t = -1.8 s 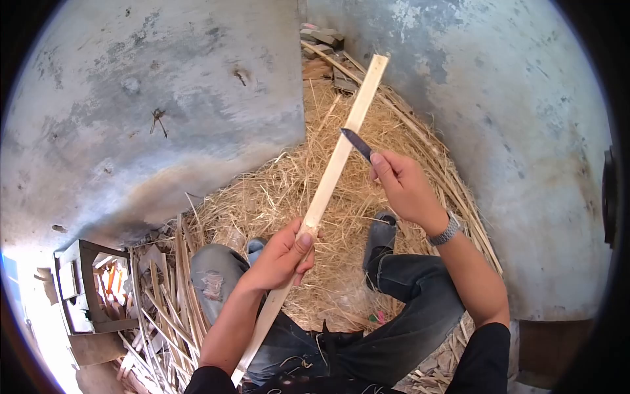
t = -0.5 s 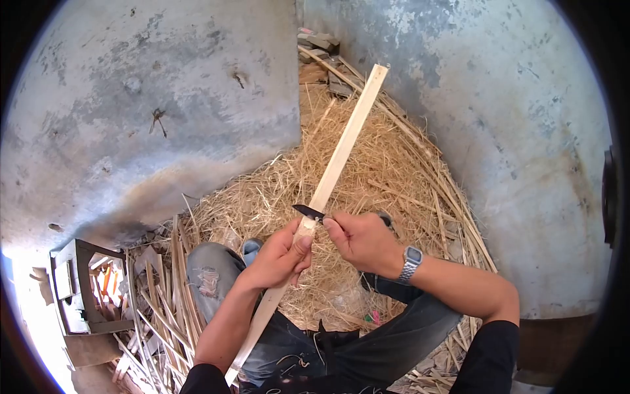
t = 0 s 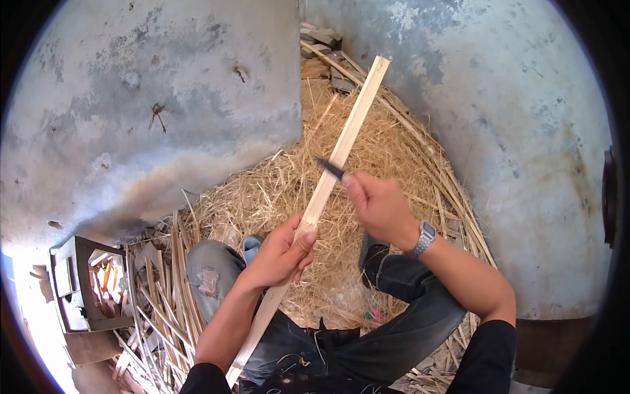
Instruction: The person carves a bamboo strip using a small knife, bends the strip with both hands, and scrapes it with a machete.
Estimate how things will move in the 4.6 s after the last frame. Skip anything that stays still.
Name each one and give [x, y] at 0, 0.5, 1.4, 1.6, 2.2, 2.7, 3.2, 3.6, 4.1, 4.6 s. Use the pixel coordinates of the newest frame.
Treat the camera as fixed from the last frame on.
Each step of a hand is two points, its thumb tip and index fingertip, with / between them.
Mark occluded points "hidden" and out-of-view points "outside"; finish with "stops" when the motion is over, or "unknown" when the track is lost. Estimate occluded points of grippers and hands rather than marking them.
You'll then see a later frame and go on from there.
wide pale bamboo strip: [308, 222] [307, 220] [315, 226] [315, 223] [260, 205] [328, 238] [308, 245] [295, 247] [306, 255] [303, 246]
small knife with pink handle: [345, 177] [328, 206] [337, 215] [336, 229] [356, 245] [389, 158] [357, 170] [334, 214] [407, 141] [336, 225]
left hand: [316, 232]/[319, 229] [316, 231]/[320, 223] [329, 234]/[325, 230] [327, 237]/[324, 227] [261, 200]/[276, 196] [321, 253]/[327, 263] [320, 234]/[327, 232] [303, 225]/[315, 238] [313, 249]/[312, 268] [309, 235]/[312, 252]
right hand: [343, 188]/[355, 198] [330, 210]/[340, 223] [330, 226]/[338, 224] [331, 235]/[343, 231] [351, 264]/[361, 257] [365, 165]/[376, 175] [354, 178]/[360, 191] [330, 225]/[344, 222] [397, 144]/[402, 166] [334, 225]/[354, 231]

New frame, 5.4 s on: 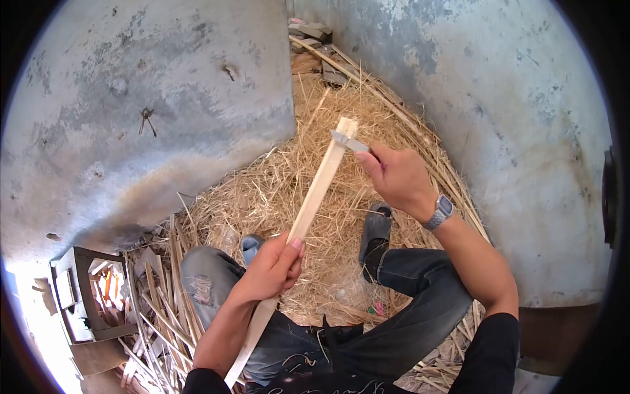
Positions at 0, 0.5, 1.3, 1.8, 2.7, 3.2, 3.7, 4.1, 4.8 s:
wide pale bamboo strip: [290, 251] [301, 249] [297, 248] [291, 251] [295, 253] [298, 259] [296, 259] [313, 261] [324, 243]
small knife with pink handle: [368, 152] [399, 140] [354, 183] [355, 171] [335, 241] [351, 199] [404, 138] [378, 178] [412, 143]
left hand: [297, 239]/[300, 256] [303, 245]/[303, 270] [293, 233]/[291, 268] [290, 233]/[287, 269] [297, 234]/[282, 268] [299, 237]/[288, 274] [297, 240]/[283, 276] [310, 239]/[315, 277] [312, 259]/[329, 240]
right hand: [350, 167]/[368, 174] [388, 148]/[402, 161] [343, 192]/[365, 195] [344, 180]/[365, 183] [329, 243]/[353, 240] [343, 205]/[361, 209] [393, 149]/[397, 164] [350, 188]/[356, 186] [417, 138]/[408, 138]

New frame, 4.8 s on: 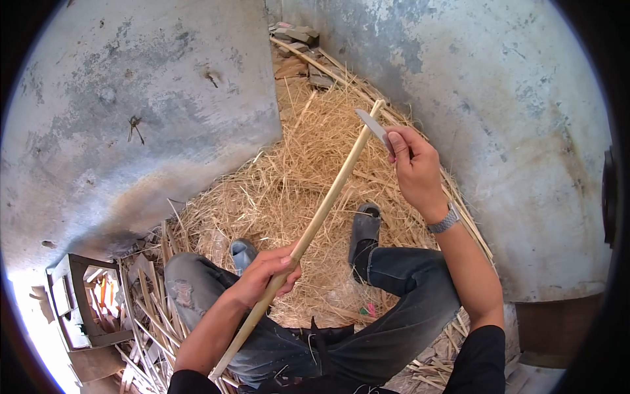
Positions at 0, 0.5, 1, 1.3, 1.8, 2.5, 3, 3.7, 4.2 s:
wide pale bamboo strip: [302, 243] [303, 244] [295, 235] [295, 226] [288, 238] [276, 231] [269, 232] [266, 234] [274, 241]
small knife with pink handle: [388, 141] [371, 149] [338, 169] [325, 182] [344, 142] [297, 192] [312, 171] [289, 218] [300, 224]
left hand: [290, 259]/[309, 240] [302, 266]/[307, 233] [290, 257]/[300, 224] [284, 248]/[300, 220] [288, 257]/[293, 221] [283, 246]/[281, 208] [254, 239]/[278, 207] [231, 247]/[283, 215] [241, 231]/[277, 212]
right hand: [392, 136]/[384, 136] [375, 157]/[370, 140] [344, 175]/[336, 159] [339, 180]/[327, 161] [340, 164]/[331, 148] [306, 208]/[284, 192] [318, 179]/[308, 159] [303, 224]/[284, 210] [281, 244]/[309, 240]

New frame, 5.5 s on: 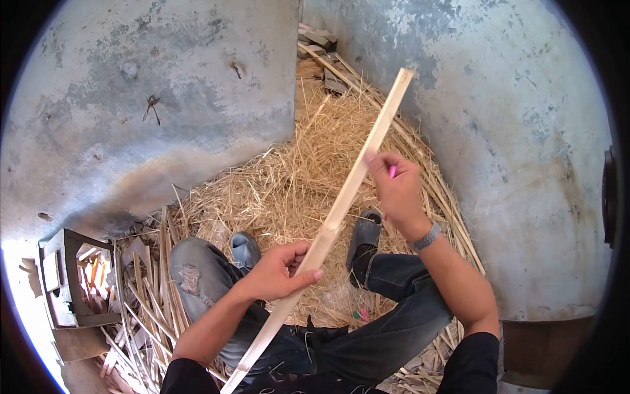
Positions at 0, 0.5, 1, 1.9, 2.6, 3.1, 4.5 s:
wide pale bamboo strip: [325, 239] [355, 244] [343, 230] [338, 222] [338, 222] [359, 217] [420, 200]
small knife with pink handle: [391, 171] [432, 165] [416, 174] [386, 173] [386, 173] [415, 172] [490, 164]
left hand: [318, 267]/[318, 255] [329, 291]/[328, 284] [325, 273]/[319, 269] [323, 263]/[313, 265] [321, 264]/[314, 266] [330, 296]/[335, 287] [280, 278]/[290, 246]
right hand: [362, 160]/[363, 171] [424, 136]/[420, 148] [400, 152]/[396, 155] [361, 190]/[371, 188] [360, 190]/[371, 186] [393, 154]/[391, 156] [488, 140]/[477, 145]

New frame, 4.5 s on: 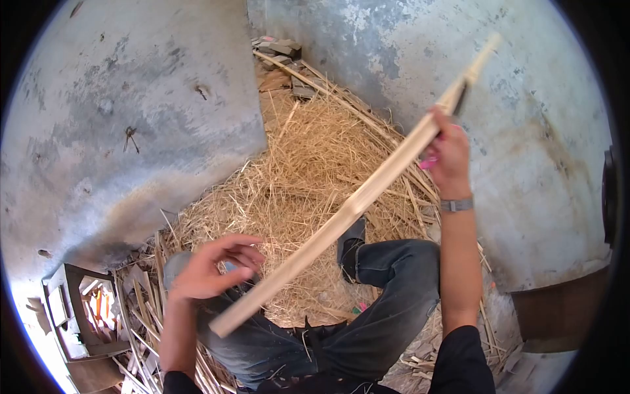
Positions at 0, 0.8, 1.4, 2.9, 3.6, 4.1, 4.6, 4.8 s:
small knife with pink handle: [445, 133] hidden hidden hidden hidden [399, 324] [340, 338] [336, 352]
bamboo strip with rough node: hidden hidden hidden [226, 304] [239, 321] [291, 350] [308, 361] [304, 359]
left hand: [251, 273]/[257, 242] [245, 359]/[228, 343] [221, 322]/[215, 320] [229, 306]/[220, 301] [235, 331]/[232, 327] [282, 362]/[280, 356] [298, 372]/[293, 367] [295, 368]/[292, 365]
right hand: [438, 110]/[428, 118] [385, 253]/[389, 255] [363, 287]/[366, 288] [360, 296]/[363, 298] [394, 282]/[393, 280] [379, 328]/[377, 320] [325, 344]/[332, 345] [322, 352]/[330, 351]

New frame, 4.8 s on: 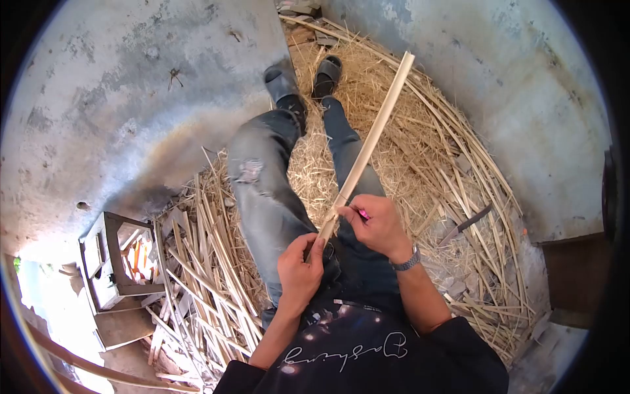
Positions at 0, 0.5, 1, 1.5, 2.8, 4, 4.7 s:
small knife with pink handle: [360, 212] [345, 172] [341, 195] [388, 126] [393, 108] [357, 127] [341, 133]
bamboo strip with rough node: [329, 226] [309, 193] [317, 213] [299, 180] [293, 222] [309, 176] [315, 170]
left hand: [320, 241]/[317, 240] [298, 220]/[296, 213] [307, 230]/[306, 220] [290, 193]/[289, 188] [282, 237]/[283, 228] [305, 193]/[301, 183] [305, 186]/[309, 176]
right hand: [345, 208]/[354, 213] [320, 188]/[328, 176] [323, 192]/[329, 193] [369, 131]/[370, 140] [389, 106]/[393, 123] [357, 140]/[356, 137] [331, 157]/[331, 157]

